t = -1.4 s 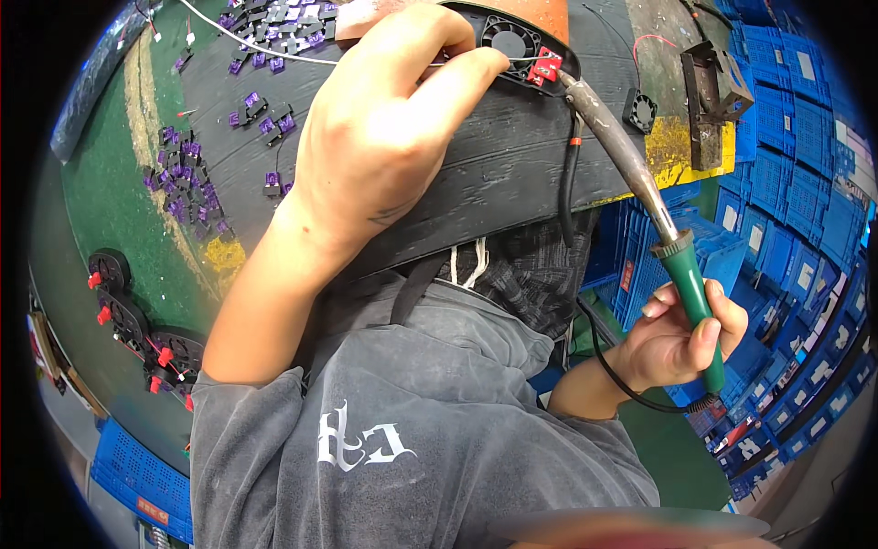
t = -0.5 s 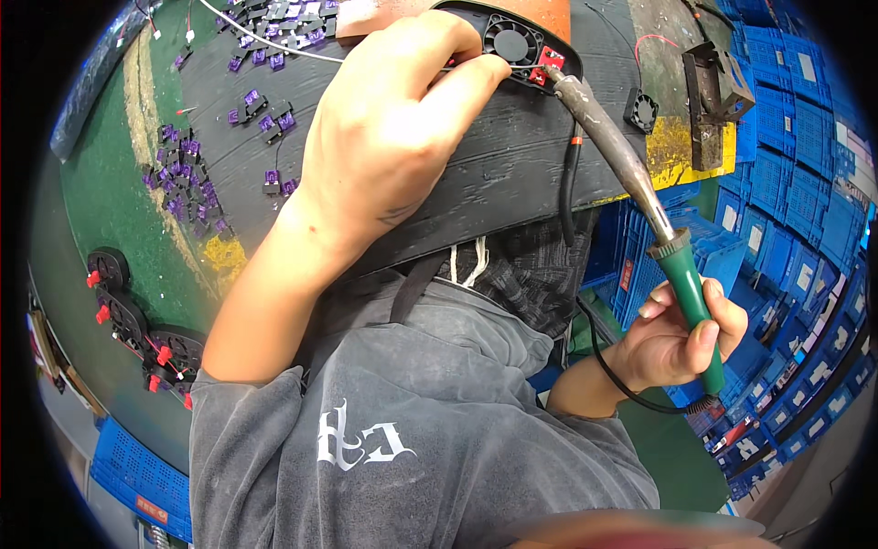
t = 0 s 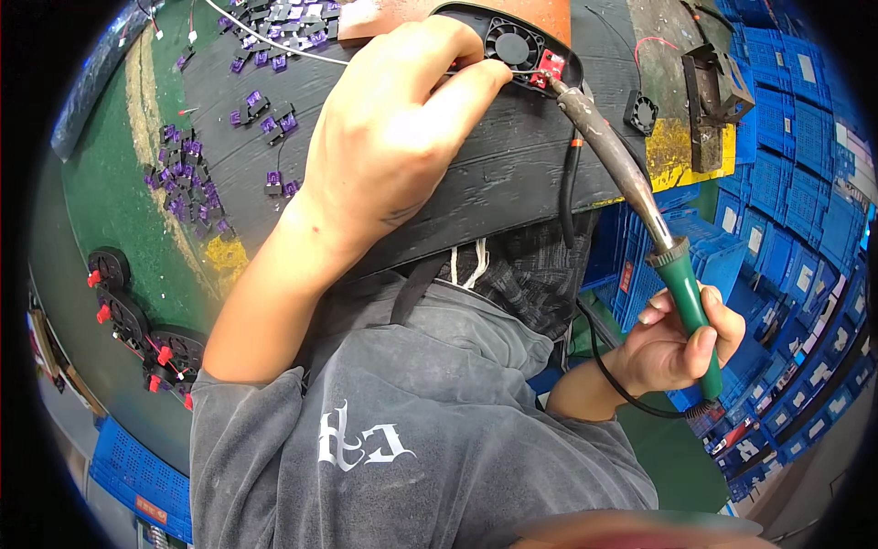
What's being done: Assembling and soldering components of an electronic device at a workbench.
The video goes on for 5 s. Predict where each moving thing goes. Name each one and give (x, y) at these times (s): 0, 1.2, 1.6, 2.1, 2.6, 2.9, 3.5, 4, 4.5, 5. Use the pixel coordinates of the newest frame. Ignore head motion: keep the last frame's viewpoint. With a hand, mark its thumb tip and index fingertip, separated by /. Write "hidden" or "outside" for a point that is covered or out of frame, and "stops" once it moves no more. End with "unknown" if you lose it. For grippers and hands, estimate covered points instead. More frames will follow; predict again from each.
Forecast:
green-handled soldering iron: (658, 233) (662, 223) (666, 232) (666, 223) (664, 223) (665, 226) (686, 209) (699, 199) (704, 203) (712, 216)
silver solder wire: (279, 45) (278, 46) (279, 46) (287, 42) (280, 47) (276, 46) (286, 32) (286, 22) (283, 19) (248, 11)
left hand: (474, 84)/(516, 67) (478, 78)/(519, 58) (478, 80)/(526, 59) (486, 85)/(522, 62) (481, 81)/(523, 59) (471, 79)/(517, 57) (470, 78)/(498, 59) (473, 82)/(495, 65) (462, 78)/(490, 59) (442, 38)/(474, 2)
right hand: (712, 340)/(712, 294) (716, 333)/(715, 285) (719, 341)/(719, 291) (720, 333)/(719, 283) (721, 334)/(720, 285) (720, 332)/(719, 286) (759, 295)/(741, 257) (787, 278)/(763, 236) (790, 280)/(764, 235) (781, 301)/(765, 254)

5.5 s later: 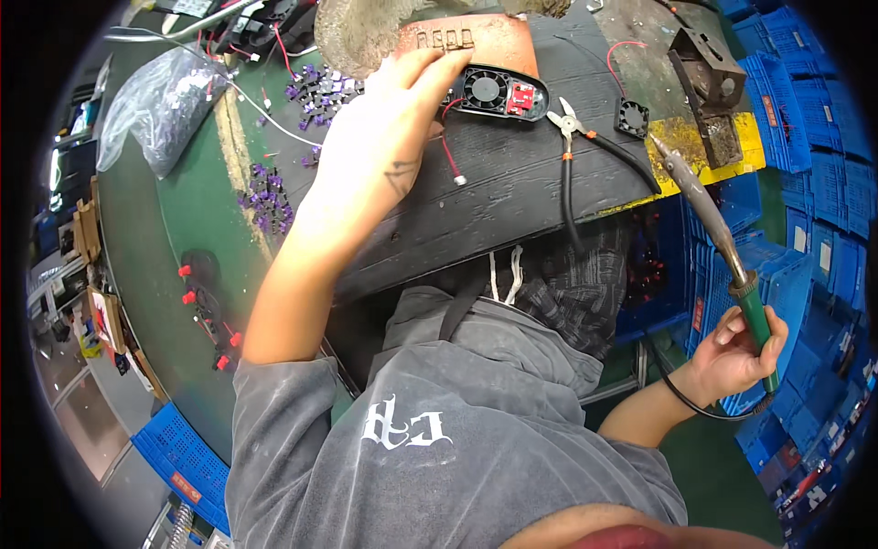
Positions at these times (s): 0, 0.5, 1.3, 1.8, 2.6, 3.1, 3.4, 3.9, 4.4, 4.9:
green-handled soldering iron: (731, 261) (723, 279) (737, 272) (735, 274) (724, 212) (723, 227) (718, 226) (701, 230) (712, 265) (712, 267)
black oval fan housing with red terminal: (484, 91) (513, 103) (171, 148) (220, 99) stops
black oval fan housing with red terminal: (198, 268) (198, 268) (198, 268) (198, 268) (202, 262) (195, 271) (189, 250) (146, 259) (372, 131) (469, 105)
left hand: (427, 116)/(458, 51) (483, 137)/(472, 89) (190, 181)/(172, 154) (230, 118)/(204, 105) (228, 257)/(186, 230) (218, 261)/(185, 233) (205, 255)/(182, 247) (167, 257)/(145, 198) (393, 160)/(356, 81) (456, 131)/(438, 74)
right hand: (779, 345)/(767, 305) (760, 357)/(751, 326) (770, 343)/(761, 313) (768, 345)/(761, 315) (777, 292)/(757, 258) (769, 305)/(751, 269) (766, 302)/(749, 266) (754, 302)/(739, 271) (754, 338)/(741, 306) (753, 341)/(741, 307)

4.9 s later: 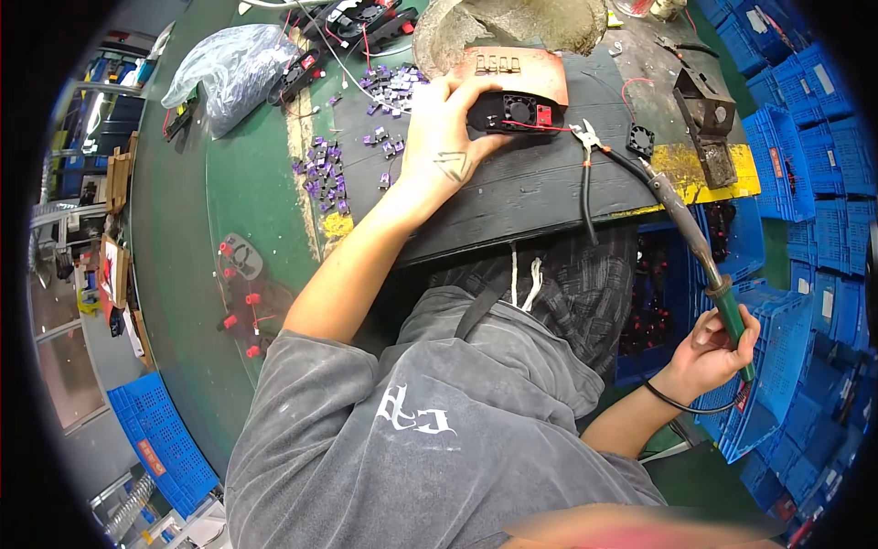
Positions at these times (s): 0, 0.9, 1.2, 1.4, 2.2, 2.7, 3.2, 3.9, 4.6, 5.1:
green-handled soldering iron: (711, 269) (711, 266) (712, 268) (708, 264) (705, 263) (700, 257) (699, 254) (682, 220) (654, 194) (651, 193)
silver solder wire: (359, 86) (359, 86) (359, 86) (359, 86) (359, 86) (359, 86) (352, 76) (422, 35) stops
black oval fan housing with red terminal: (512, 113) (530, 104) (520, 101) stops
left hand: (497, 137)/(490, 87) (528, 121)/(524, 111) (518, 127)/(515, 118) (499, 128)/(498, 111) (499, 121)/(492, 96) (499, 123)/(487, 104) (443, 129)/(443, 117) (484, 119)/(513, 102) (488, 127)/(515, 104) (491, 123)/(518, 104)
right hand: (754, 333)/(740, 305) (757, 328)/(742, 302) (757, 329)/(742, 303) (754, 326)/(740, 299) (751, 323)/(736, 298) (749, 315)/(731, 292) (749, 312)/(733, 286) (747, 275)/(727, 246) (727, 247)/(706, 220) (723, 244)/(703, 219)

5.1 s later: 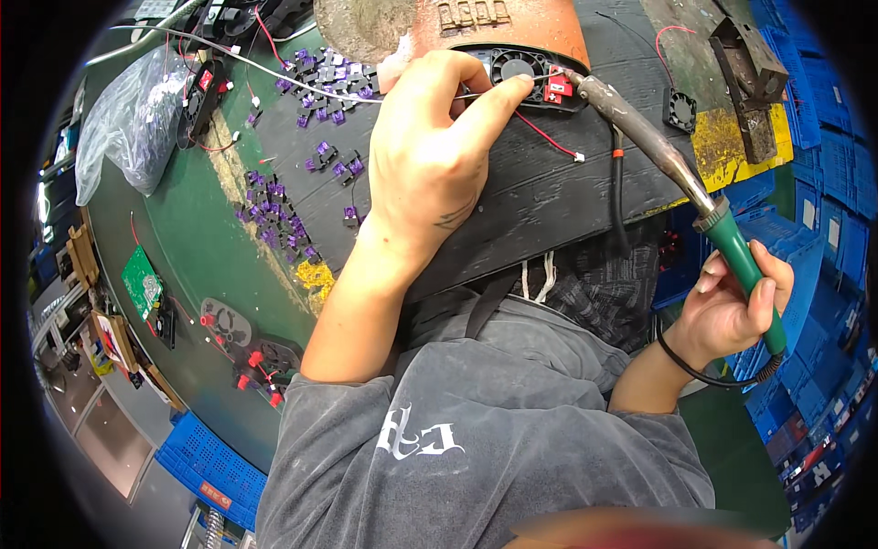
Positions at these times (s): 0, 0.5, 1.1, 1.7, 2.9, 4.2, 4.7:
silver solder wire: (309, 88) (309, 97) (298, 101) (291, 104) (293, 106) hidden (312, 104)
left hand: (481, 108)/(520, 81) (483, 105)/(526, 81) (483, 111)/(514, 79) (481, 110)/(512, 80) (498, 108)/(515, 88) unknown
right hand: (773, 288)/(756, 242) (771, 287)/(753, 241) (773, 289)/(754, 242) (774, 293)/(759, 247) (776, 309)/(764, 261) (765, 305)/(753, 258) (764, 304)/(752, 257)

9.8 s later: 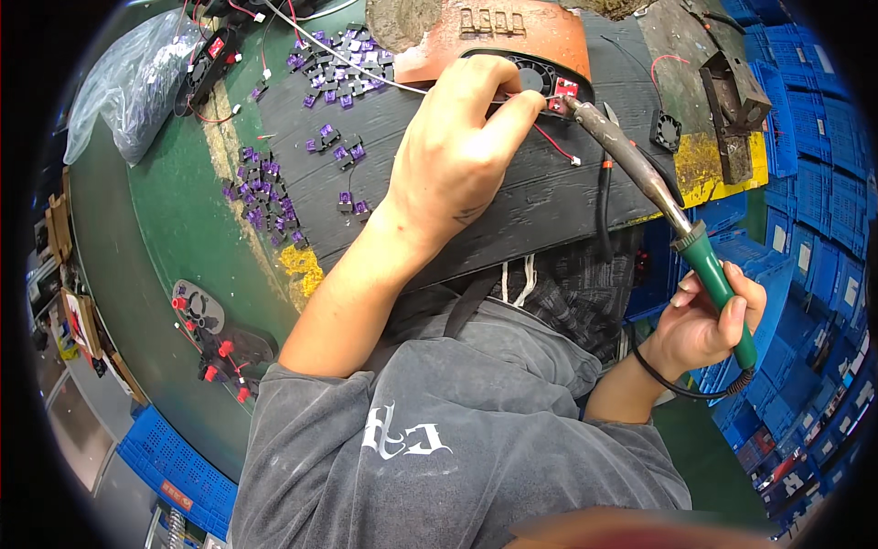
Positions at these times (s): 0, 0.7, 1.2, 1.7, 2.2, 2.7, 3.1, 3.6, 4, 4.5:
green-handled soldering iron: (676, 218) (677, 224) (713, 202) (706, 169) (708, 153) (730, 175) (728, 246) (721, 273) (724, 238) (721, 226)
silver solder wire: (361, 71) (356, 64) (341, 55) (351, 50) (361, 48) (332, 43) (301, 107) stops
black oval fan housing with red terminal: (528, 81) (528, 81) (528, 81) (528, 81) (528, 81) (528, 81) (528, 81) (566, 103) (431, 200) (170, 154)
left hand: (510, 111)/(537, 97) (504, 105)/(524, 86) (506, 107)/(517, 91) (503, 113)/(516, 91) (511, 112)/(517, 93) (493, 85)/(504, 63) (468, 109)/(513, 33) (528, 120)/(571, 59) (392, 225)/(384, 163) (179, 182)/(159, 167)
right hand: (744, 307)/(730, 266) (745, 310)/(731, 268) (787, 277)/(768, 240) (788, 209)/(761, 186) (795, 184)/(763, 165) (802, 230)/(778, 196) (766, 305)/(755, 279) (751, 325)/(741, 303) (754, 291)/(741, 272) (752, 287)/(742, 257)

